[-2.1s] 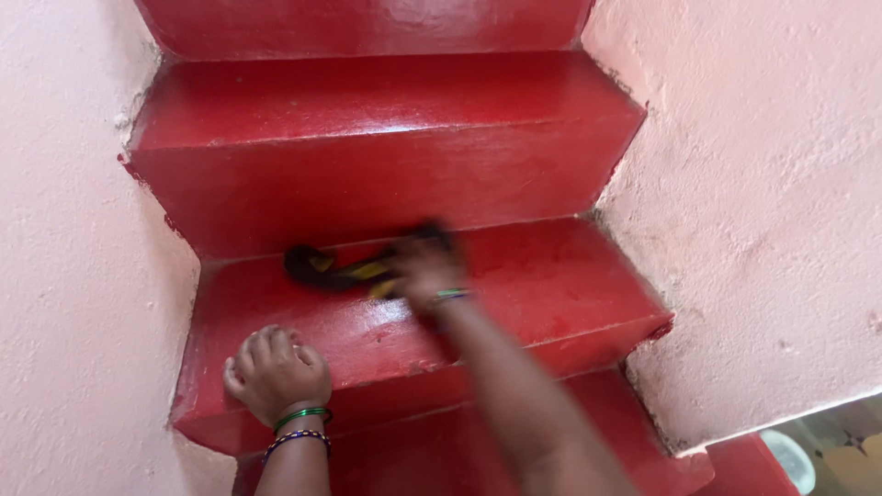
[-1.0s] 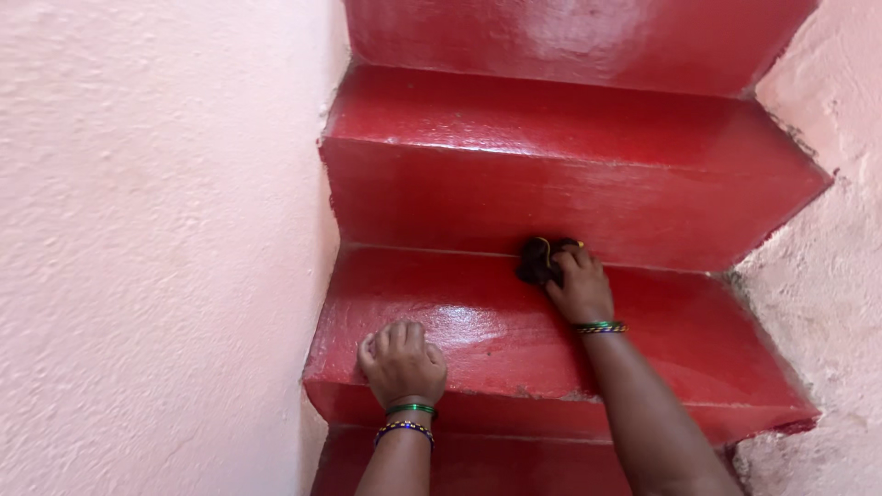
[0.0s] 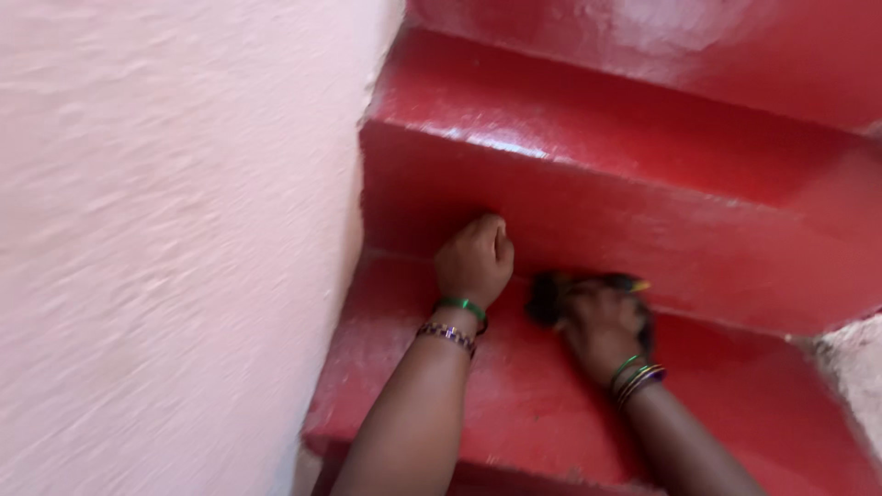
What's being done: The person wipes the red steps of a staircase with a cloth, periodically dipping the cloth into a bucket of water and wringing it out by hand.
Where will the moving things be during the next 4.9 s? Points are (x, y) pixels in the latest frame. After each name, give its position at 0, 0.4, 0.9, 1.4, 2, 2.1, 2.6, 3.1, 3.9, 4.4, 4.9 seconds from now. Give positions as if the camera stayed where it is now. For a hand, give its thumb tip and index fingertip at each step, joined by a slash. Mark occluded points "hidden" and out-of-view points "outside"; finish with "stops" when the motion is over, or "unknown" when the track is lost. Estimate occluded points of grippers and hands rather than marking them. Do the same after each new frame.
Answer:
black cloth with yellow trim: (590, 300) (561, 119) (445, 110) (425, 221) (445, 240) (436, 231) (427, 157) (607, 305) (470, 195) (823, 337) (717, 269)
left hand: (501, 228)/(497, 231) (473, 214)/(457, 188) (446, 209)/(395, 185) (424, 213)/(397, 199) (411, 226)/(391, 211) (411, 224)/(389, 208) (419, 230)/(391, 206) (418, 224)/(411, 216) (497, 243)/(464, 190) (603, 297)/(596, 263) (649, 370)/(613, 321)
right hand: (560, 329)/(562, 301) (517, 189)/(499, 163) (433, 192)/(403, 156) (440, 274)/(429, 252) (437, 267)/(435, 250) (423, 255)/(419, 235) (402, 220)/(384, 191) (614, 339)/(578, 316) (460, 223)/(467, 188) (762, 289)/(821, 276) (681, 316)/(695, 255)

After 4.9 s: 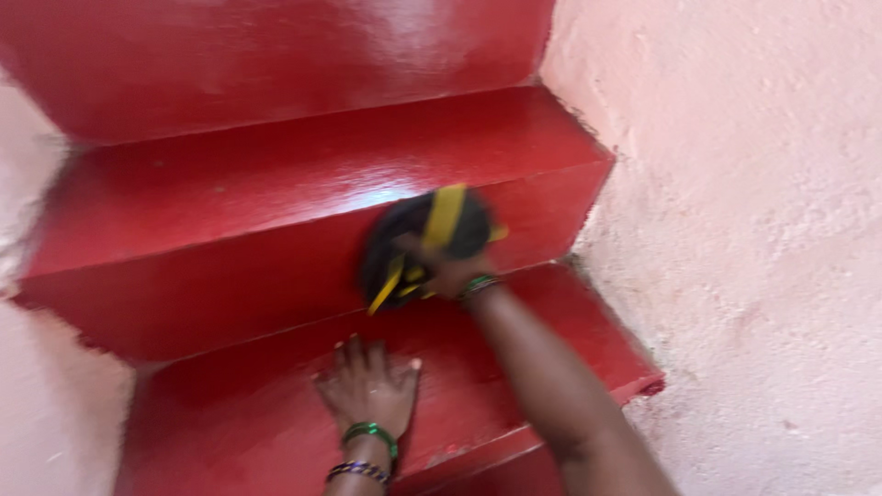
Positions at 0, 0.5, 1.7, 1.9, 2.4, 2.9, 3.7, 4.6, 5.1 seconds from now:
black cloth with yellow trim: (427, 241) (552, 228) (380, 290) (440, 274) (464, 215) (551, 274) (336, 405) (432, 320) (553, 324)
left hand: (414, 363)/(373, 341) (412, 362)/(368, 337) (395, 363)/(359, 331) (384, 359)/(351, 334) (383, 368)/(349, 344) (377, 352)/(354, 325) (287, 416)/(279, 398) (288, 421)/(267, 410) (295, 412)/(276, 407)
right hand: (430, 293)/(404, 243) (503, 230)/(564, 198) (375, 292)/(381, 275) (434, 269)/(451, 251) (452, 237)/(466, 212) (524, 264)/(537, 246) (340, 413)/(343, 394) (482, 310)/(462, 282) (551, 366)/(559, 336)

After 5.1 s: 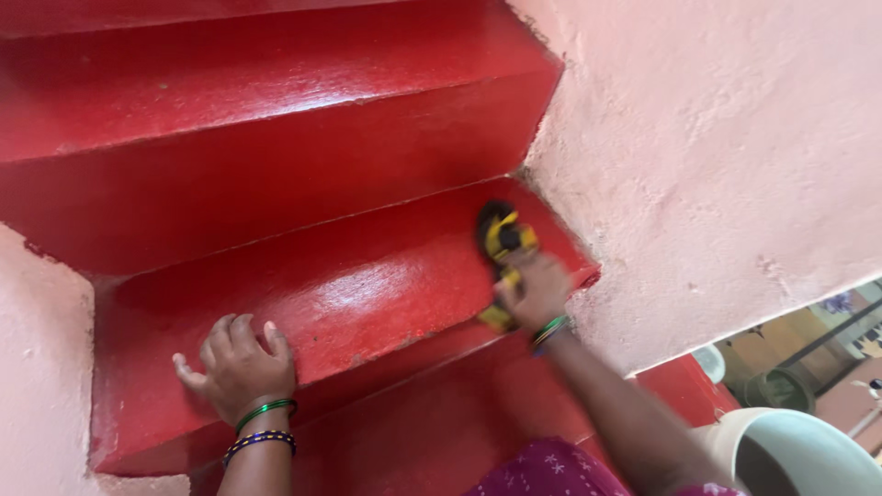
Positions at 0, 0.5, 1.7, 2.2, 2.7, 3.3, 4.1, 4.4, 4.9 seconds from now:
black cloth with yellow trim: (504, 251) (366, 277) (146, 318) (126, 314) (325, 277) (150, 338) (230, 326) (209, 417) (159, 403)
left hand: (266, 325)/(246, 321) (255, 341)/(238, 334) (130, 412)/(104, 390) (67, 384)/(1, 368) (74, 389)/(56, 372) (122, 375)/(92, 358) (67, 401)/(42, 376) (70, 444)/(41, 410) (66, 463)/(36, 428)
right hand: (501, 287)/(509, 262) (393, 266)/(382, 262) (165, 339)/(135, 300) (126, 387)/(87, 351) (326, 293)/(309, 277) (160, 389)/(134, 377) (229, 376)/(194, 361) (198, 428)/(173, 423) (170, 431)/(148, 427)

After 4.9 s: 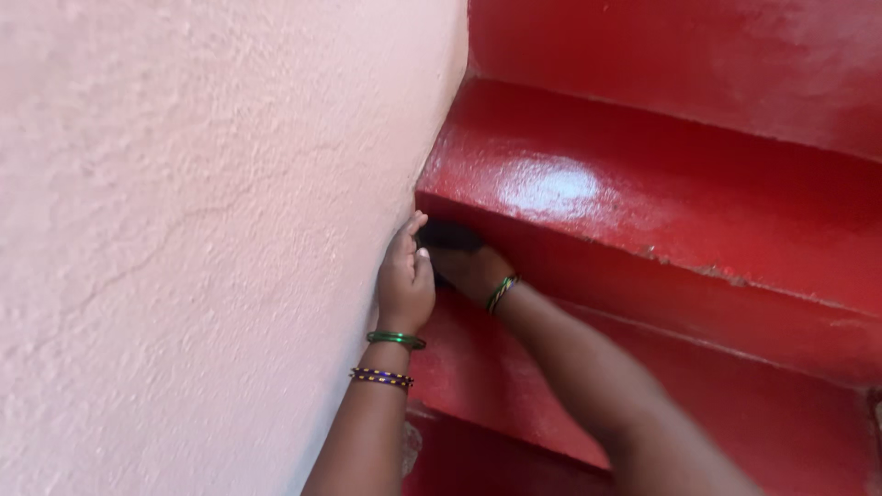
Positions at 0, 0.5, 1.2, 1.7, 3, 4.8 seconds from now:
black cloth with yellow trim: (449, 244) (553, 281) (514, 243) (515, 221) (848, 454) outside
left hand: (420, 250)/(421, 213) (453, 303)/(441, 250) (450, 322)/(444, 293) (501, 249)/(479, 232) (785, 332)/(781, 310) (830, 306)/(824, 287)
right hand: (445, 269)/(430, 253) (565, 304)/(534, 286) (530, 273)/(506, 255) (513, 257)/(511, 223) (869, 439)/(881, 436) outside

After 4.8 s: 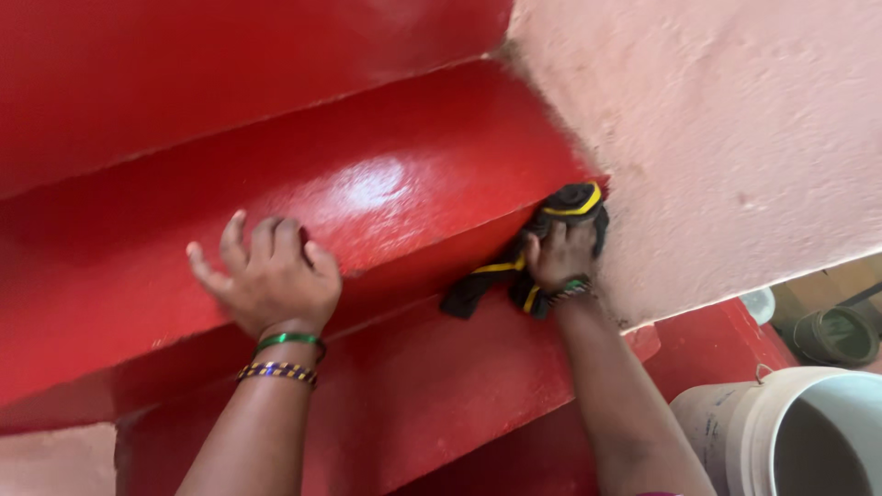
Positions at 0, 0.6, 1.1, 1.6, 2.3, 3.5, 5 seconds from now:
black cloth with yellow trim: (544, 241) (343, 405) (319, 402) (247, 428) outside (424, 331) (522, 371)
left hand: (306, 246)/(294, 238) (268, 292)/(254, 262) outside outside outside outside/(93, 492) (415, 482)/(393, 446)
right hand: (530, 243)/(558, 215) (273, 426)/(285, 410) (288, 454)/(286, 386) (273, 441)/(231, 414) outside (374, 359)/(399, 331) (480, 395)/(500, 374)

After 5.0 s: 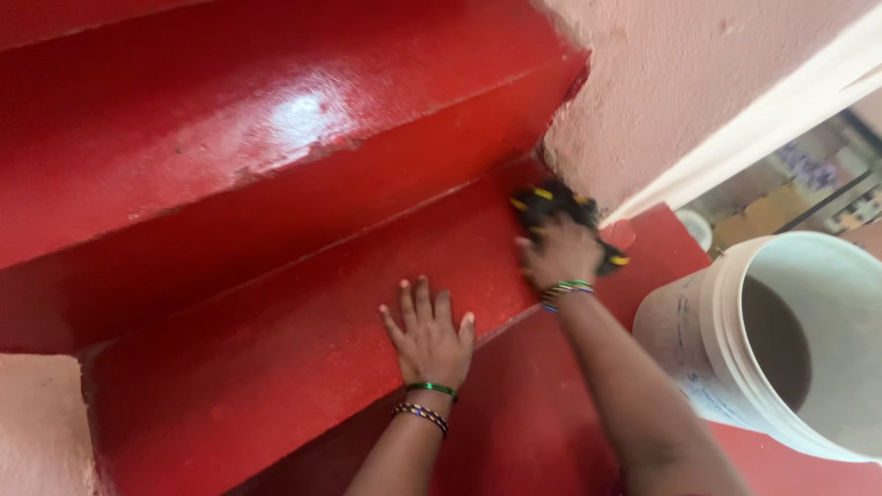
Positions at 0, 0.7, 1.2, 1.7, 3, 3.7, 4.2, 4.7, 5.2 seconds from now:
black cloth with yellow trim: (562, 220) (562, 228) (540, 182) (502, 301) (533, 313) (444, 358) (479, 343) (316, 464) (202, 468)
left hand: (467, 322)/(441, 294) (458, 319)/(431, 291) (453, 314)/(426, 289) (454, 319)/(425, 288) (453, 329)/(428, 295) (445, 324)/(419, 288) (234, 404)/(196, 386) outside outside
right hand: (521, 245)/(538, 226) (529, 255)/(562, 224) (506, 207)/(531, 177) (475, 332)/(496, 301) (534, 308)/(525, 295) (416, 366)/(424, 354) (423, 361)/(423, 350) outside/(258, 484) outside

